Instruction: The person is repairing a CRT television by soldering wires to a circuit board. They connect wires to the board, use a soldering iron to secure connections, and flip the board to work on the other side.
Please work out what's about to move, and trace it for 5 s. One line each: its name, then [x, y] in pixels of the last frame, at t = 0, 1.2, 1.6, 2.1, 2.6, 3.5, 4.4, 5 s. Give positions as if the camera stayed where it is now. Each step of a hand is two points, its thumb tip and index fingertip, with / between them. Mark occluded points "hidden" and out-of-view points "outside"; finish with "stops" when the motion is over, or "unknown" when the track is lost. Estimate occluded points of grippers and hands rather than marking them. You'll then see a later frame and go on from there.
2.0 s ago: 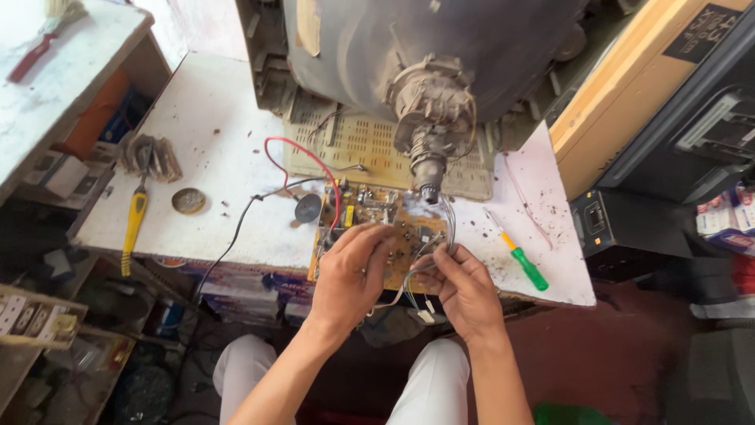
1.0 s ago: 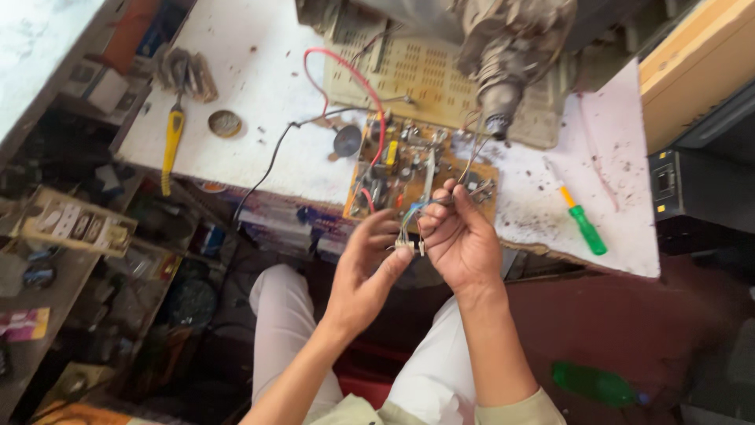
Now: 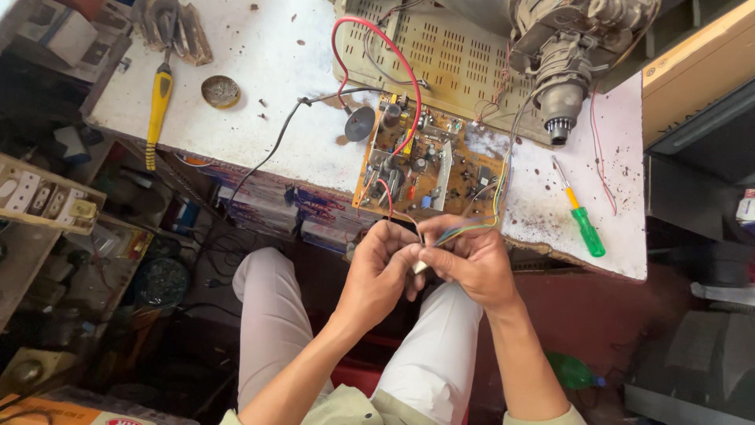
multicoloured wire bundle with white connector: [429, 256] [434, 170] [426, 172] [421, 169] [421, 171] [413, 171] [425, 173] [425, 173]
thin wire lead with small plug: hidden hidden hidden hidden hidden hidden [446, 255] [424, 251]
left hand: [417, 244]/[414, 243] [377, 255]/[381, 249] [365, 259]/[369, 252] [359, 266]/[367, 257] [385, 215]/[347, 146] [374, 207]/[355, 153] [438, 285]/[428, 254] [403, 259]/[413, 252]
right hand: [426, 255]/[423, 231] [426, 170]/[430, 166] [419, 172]/[427, 174] [414, 172]/[415, 168] [424, 168]/[421, 164] [413, 172]/[415, 172] [452, 215]/[442, 210] [429, 269]/[427, 248]

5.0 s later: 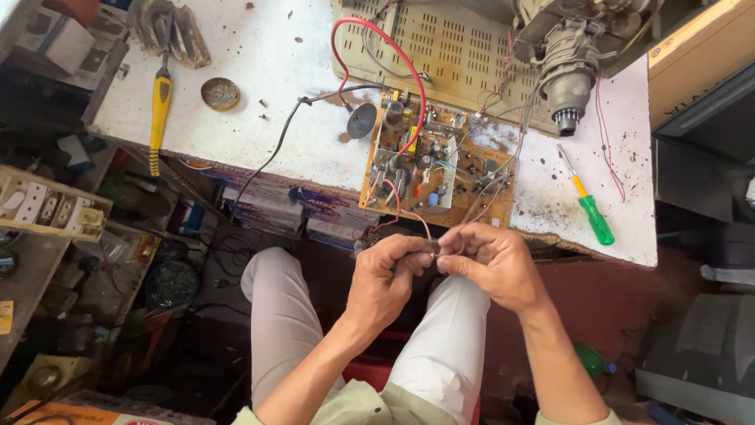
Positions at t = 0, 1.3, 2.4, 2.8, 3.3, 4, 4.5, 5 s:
small CRT neck circuit board with socket: [365, 242] [365, 242] [361, 253] [391, 337] outside [572, 251] [558, 246] [557, 158]
thin wire lead with small plug: [439, 248] [457, 186] hidden hidden hidden hidden hidden hidden
left hand: [419, 256]/[429, 250] [347, 278]/[340, 268] [382, 250]/[365, 232] [384, 351]/[378, 334] [481, 388]/outside [559, 351]/[541, 236] [521, 287]/[553, 203] [475, 119]/[482, 108]
right hand: [444, 265]/[442, 244] [438, 187]/[444, 182] [480, 231]/[487, 225] [473, 335]/[472, 327] outside/[555, 362] [621, 245]/[596, 259] [519, 291]/[592, 195] [490, 168]/[627, 132]

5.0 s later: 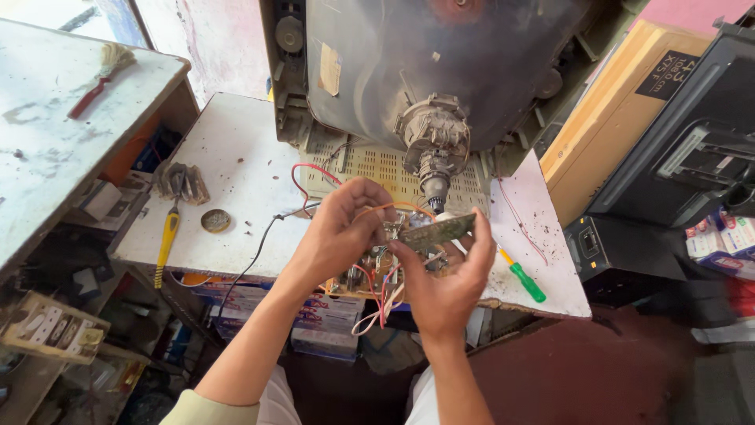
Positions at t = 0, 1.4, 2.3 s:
left hand: [382, 214]/[385, 207] [411, 244]/[414, 217] [411, 247]/[418, 224]
right hand: [395, 244]/[474, 210] [452, 272]/[464, 248] [454, 265]/[461, 249]

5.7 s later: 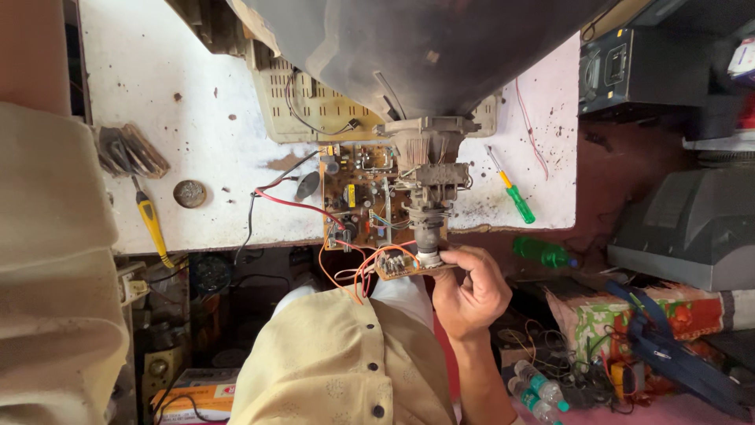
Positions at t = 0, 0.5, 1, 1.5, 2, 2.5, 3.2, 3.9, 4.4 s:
grey anode suction cap with red cable: [307, 185] [307, 185] [307, 185] [296, 187] [348, 118] outside outside outside outside
right hand: [430, 258]/[446, 254] [433, 251]/[447, 246] [506, 262]/[495, 268] [519, 246]/[502, 256] [552, 239]/[531, 248] [583, 97]/[571, 63] outside outside outside

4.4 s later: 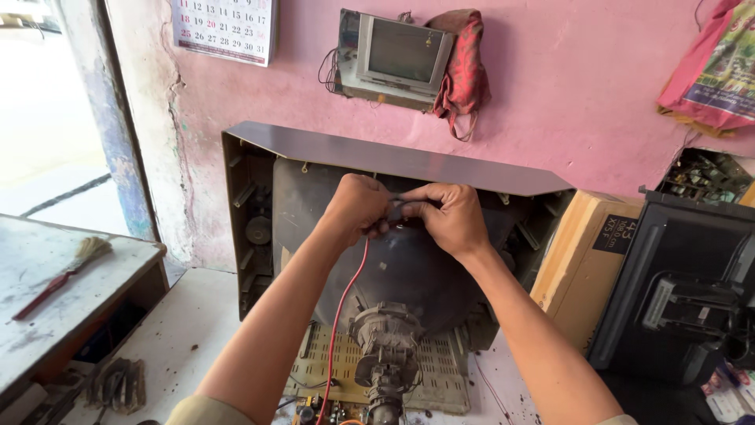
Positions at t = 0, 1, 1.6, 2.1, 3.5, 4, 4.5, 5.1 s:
grey anode suction cap with red cable: [394, 209] [405, 204] [409, 202] [406, 209] hidden hidden hidden hidden
right hand: [408, 205]/[399, 194] [410, 213]/[407, 192] [408, 203]/[416, 205] [419, 212]/[416, 213] [496, 360]/[491, 362] outside [383, 399]/[386, 379] [397, 402]/[394, 392]

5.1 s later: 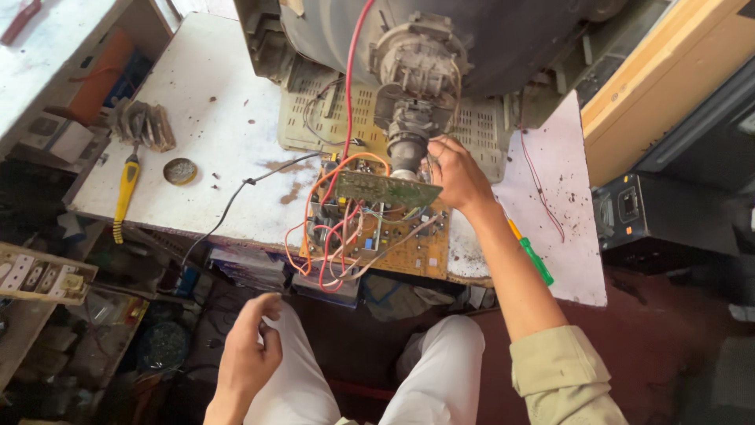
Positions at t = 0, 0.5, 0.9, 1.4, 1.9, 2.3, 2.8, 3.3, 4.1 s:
left hand: [266, 331]/[273, 298] [258, 337]/[266, 303] [254, 344]/[260, 309] [259, 332]/[266, 303] [278, 295]/[283, 260] [246, 342]/[239, 313] [252, 278]/[243, 253] unknown
right hand: [429, 163]/[427, 154] [401, 162]/[399, 151] [371, 148]/[367, 136] [453, 157]/[447, 149] [549, 289]/[546, 283] [402, 352]/[394, 356] [368, 334]/[364, 339] [368, 304]/[364, 309] [333, 311]/[333, 310]

